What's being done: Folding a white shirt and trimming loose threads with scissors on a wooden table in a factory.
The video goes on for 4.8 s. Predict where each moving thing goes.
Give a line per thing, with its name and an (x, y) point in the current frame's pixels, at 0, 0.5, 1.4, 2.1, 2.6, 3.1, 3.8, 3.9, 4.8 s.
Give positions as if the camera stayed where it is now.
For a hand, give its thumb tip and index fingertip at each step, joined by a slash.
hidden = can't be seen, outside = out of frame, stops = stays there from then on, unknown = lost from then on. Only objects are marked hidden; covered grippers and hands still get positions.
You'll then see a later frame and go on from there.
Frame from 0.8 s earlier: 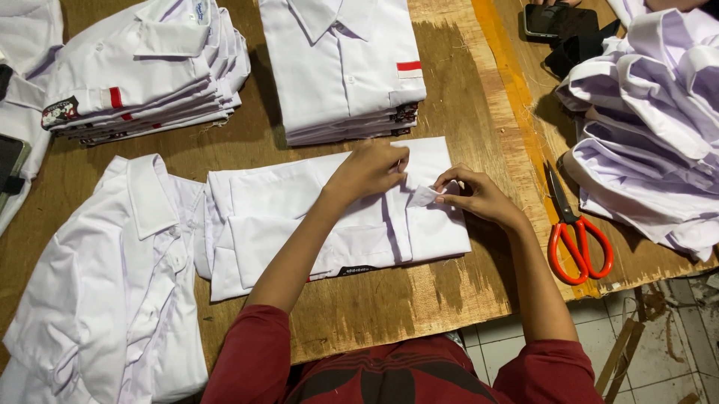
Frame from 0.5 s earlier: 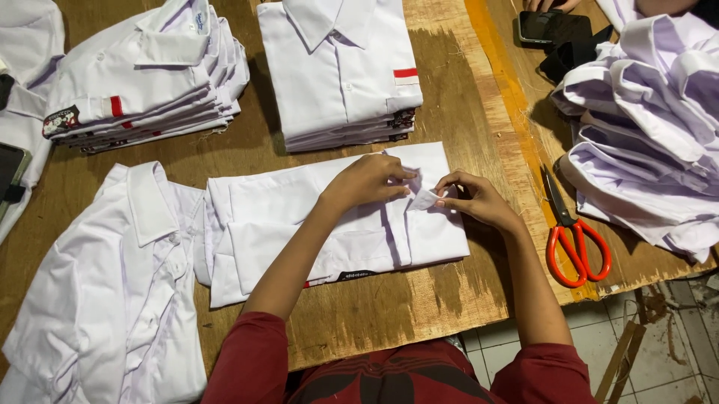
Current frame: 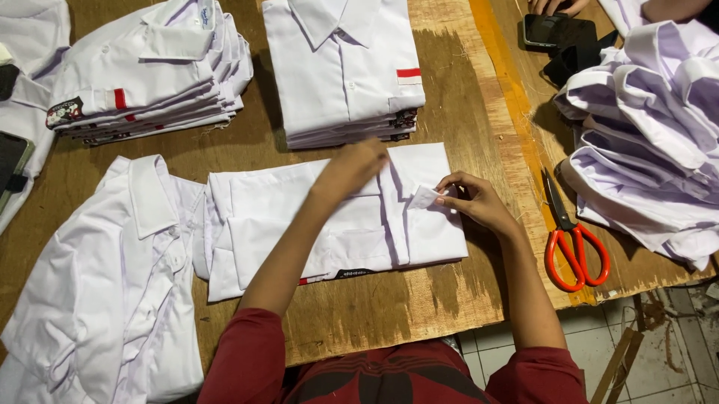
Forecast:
white collared shirt: (335, 222) (336, 221) (338, 221) (338, 220) (335, 220) (333, 220) (332, 219) (333, 218) (387, 216)
left hand: (380, 165)/(384, 162) (405, 176)/(417, 156) (422, 197)/(437, 179) unknown
right hand: (439, 206)/(440, 188) (430, 186)/(425, 181) (414, 256)/(404, 232) (406, 279)/(410, 267) (429, 238)/(425, 225) (424, 227)/(426, 232) (446, 215)/(445, 193) (419, 215)/(430, 180) (492, 179)/(501, 171)

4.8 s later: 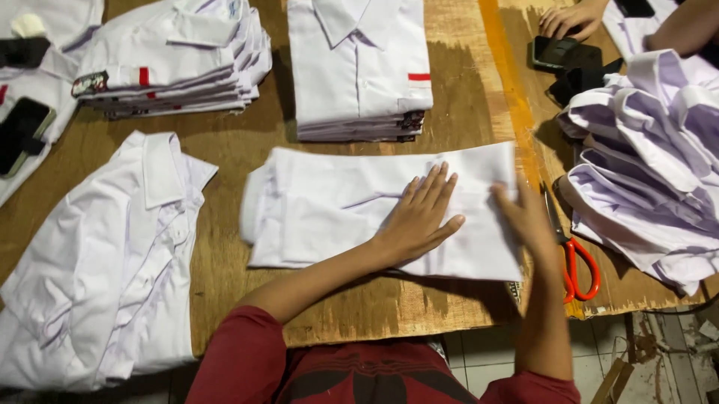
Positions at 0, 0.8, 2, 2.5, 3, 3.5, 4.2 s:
white collared shirt: (384, 213) (368, 206) (358, 218) (369, 233) (377, 227) (382, 221) (381, 231)
left hand: (463, 222)/(454, 178) (384, 239)/(362, 199) (296, 222)/(290, 204) (319, 176)/(299, 172) (328, 183)/(322, 175) (325, 174)/(325, 189) (326, 186)/(322, 202)
right hand: (488, 186)/(498, 181) (341, 180)/(354, 187) (391, 193)/(409, 194) (437, 209)/(440, 207) (430, 179)/(437, 176) (427, 169)/(434, 176) (424, 186)/(431, 189)

